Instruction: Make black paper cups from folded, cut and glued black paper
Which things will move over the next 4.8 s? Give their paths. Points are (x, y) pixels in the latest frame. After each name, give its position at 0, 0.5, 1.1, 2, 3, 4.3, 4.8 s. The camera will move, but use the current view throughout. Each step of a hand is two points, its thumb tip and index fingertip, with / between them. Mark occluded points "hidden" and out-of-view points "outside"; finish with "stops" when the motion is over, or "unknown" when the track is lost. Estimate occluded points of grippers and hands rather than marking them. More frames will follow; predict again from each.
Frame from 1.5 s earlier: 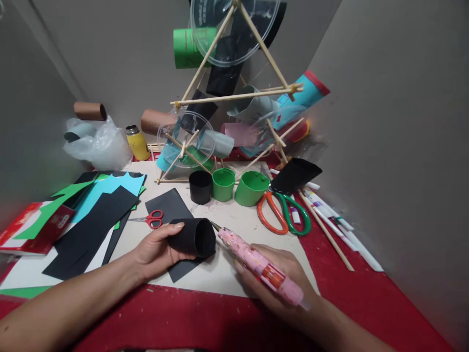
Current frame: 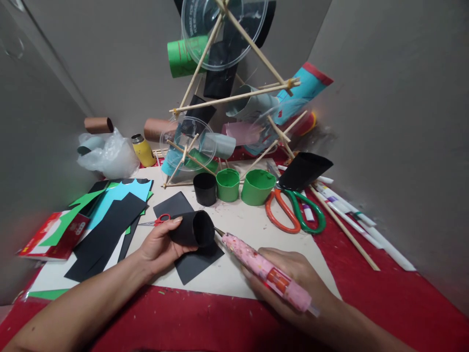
pink hot glue gun: (265, 271) (266, 273) (264, 269) (264, 269) (263, 273) (260, 278) (259, 281)
right hand: (250, 269)/(268, 290) (251, 271)/(267, 292) (247, 267)/(256, 281) (249, 267)/(262, 286) (250, 272)/(265, 291) (247, 275)/(263, 294) (249, 280)/(262, 295)

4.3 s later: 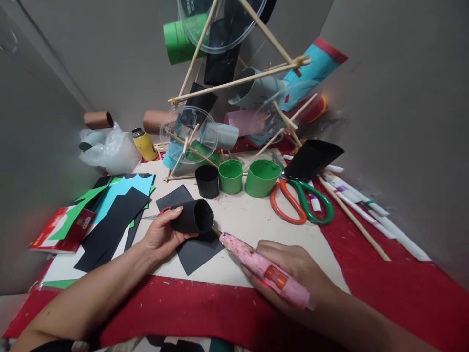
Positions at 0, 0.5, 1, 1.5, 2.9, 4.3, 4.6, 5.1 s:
pink hot glue gun: (263, 268) (262, 271) (262, 275) (265, 275) (268, 279) stops
left hand: (184, 210)/(187, 210) (184, 209)/(186, 211) (185, 210)/(187, 211) (188, 217)/(190, 214) (192, 213)/(195, 212) (198, 218)/(201, 220) (197, 217)/(201, 219) (195, 215)/(198, 216)
right hand: (250, 266)/(266, 283) (252, 270)/(265, 285) (251, 273)/(266, 288) (250, 272)/(266, 286) (249, 277)/(263, 289) (244, 270)/(260, 284) (245, 270)/(262, 287) (246, 274)/(265, 291)

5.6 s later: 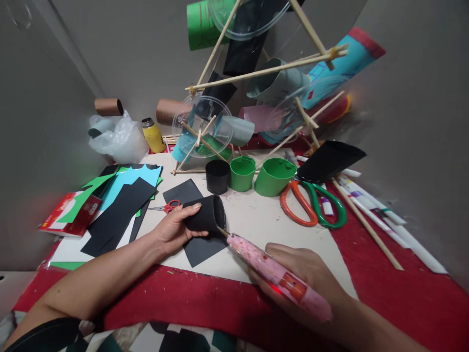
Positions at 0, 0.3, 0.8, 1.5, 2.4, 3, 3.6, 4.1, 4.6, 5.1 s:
black paper tube: (204, 214) (204, 214) (205, 217) (208, 222) (208, 223) (208, 221) (208, 223) stops
pink hot glue gun: (278, 276) (278, 277) (278, 275) (281, 273) (283, 270) (282, 274) (284, 276) (285, 274) stops
left hand: (203, 206)/(205, 207) (200, 205)/(204, 205) (204, 209)/(207, 210) (209, 215)/(210, 220) (209, 215)/(209, 220) (207, 212)/(209, 217) (208, 215)/(208, 219) (209, 216)/(209, 221) stops
right hand: (256, 268)/(272, 285) (257, 270)/(273, 287) (256, 270)/(277, 288) (258, 268)/(278, 288) (257, 264)/(271, 282) (256, 267)/(272, 285) (256, 267)/(271, 284) (257, 267)/(273, 285) (260, 265)/(278, 287) (264, 262)/(278, 285)

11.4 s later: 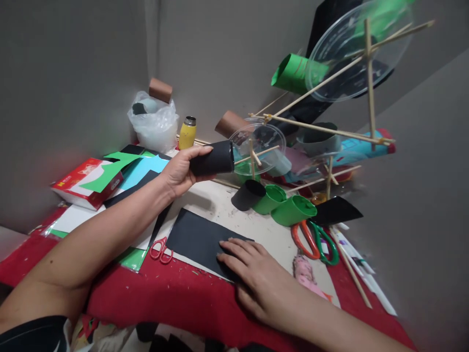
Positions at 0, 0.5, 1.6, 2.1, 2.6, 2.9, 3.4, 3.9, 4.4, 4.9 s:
black paper tube: (213, 159) (220, 163) (250, 202) (248, 202) (211, 213) (206, 211) (205, 211) (205, 212) (206, 214) (210, 206)
black rectangular paper sheet: (207, 243) (215, 246) (275, 254) (240, 242) (225, 245) (224, 245) (220, 245) (221, 245) (219, 245) (232, 240)
left hand: (212, 149)/(212, 149) (227, 156)/(224, 157) (248, 231)/(236, 229) (205, 225)/(200, 229) (196, 252)/(193, 254) (198, 258)/(196, 256) (198, 254)/(196, 255) (198, 255)/(196, 254) (199, 253)/(198, 254) (193, 247)/(201, 251)
right hand: (245, 284)/(218, 256) (246, 253)/(244, 240) (262, 224)/(251, 203) (264, 213)/(261, 215) (232, 224)/(225, 225) (223, 221)/(216, 220) (220, 222)/(216, 221) (218, 224)/(216, 226) (216, 225)/(216, 230) (244, 197)/(234, 174)

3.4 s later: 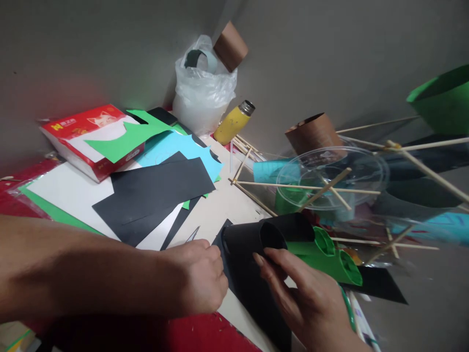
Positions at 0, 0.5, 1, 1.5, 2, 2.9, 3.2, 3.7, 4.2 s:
black paper tube: (254, 242) (251, 242) (249, 243) (277, 246) (270, 251) (260, 259) (289, 292) (281, 282) (268, 281)
black rectangular paper sheet: (254, 291) (254, 292) (252, 291) (264, 287) (293, 314) (281, 297) (306, 313) (292, 317) (282, 324)
left hand: (212, 283)/(208, 282) (212, 283)/(208, 280) (214, 282)/(211, 281) (208, 272)/(215, 278) (225, 274)/(227, 280) (235, 242)/(230, 240) (260, 226)/(243, 214) (265, 238)/(242, 245) (264, 231)/(244, 254)
right hand: (263, 261)/(259, 258) (259, 260)/(253, 261) (253, 259)/(250, 264) (350, 261)/(349, 217) (255, 268)/(248, 210) (278, 264)/(288, 276) (309, 285)/(317, 294) (287, 260)/(275, 256) (286, 271)/(259, 251)

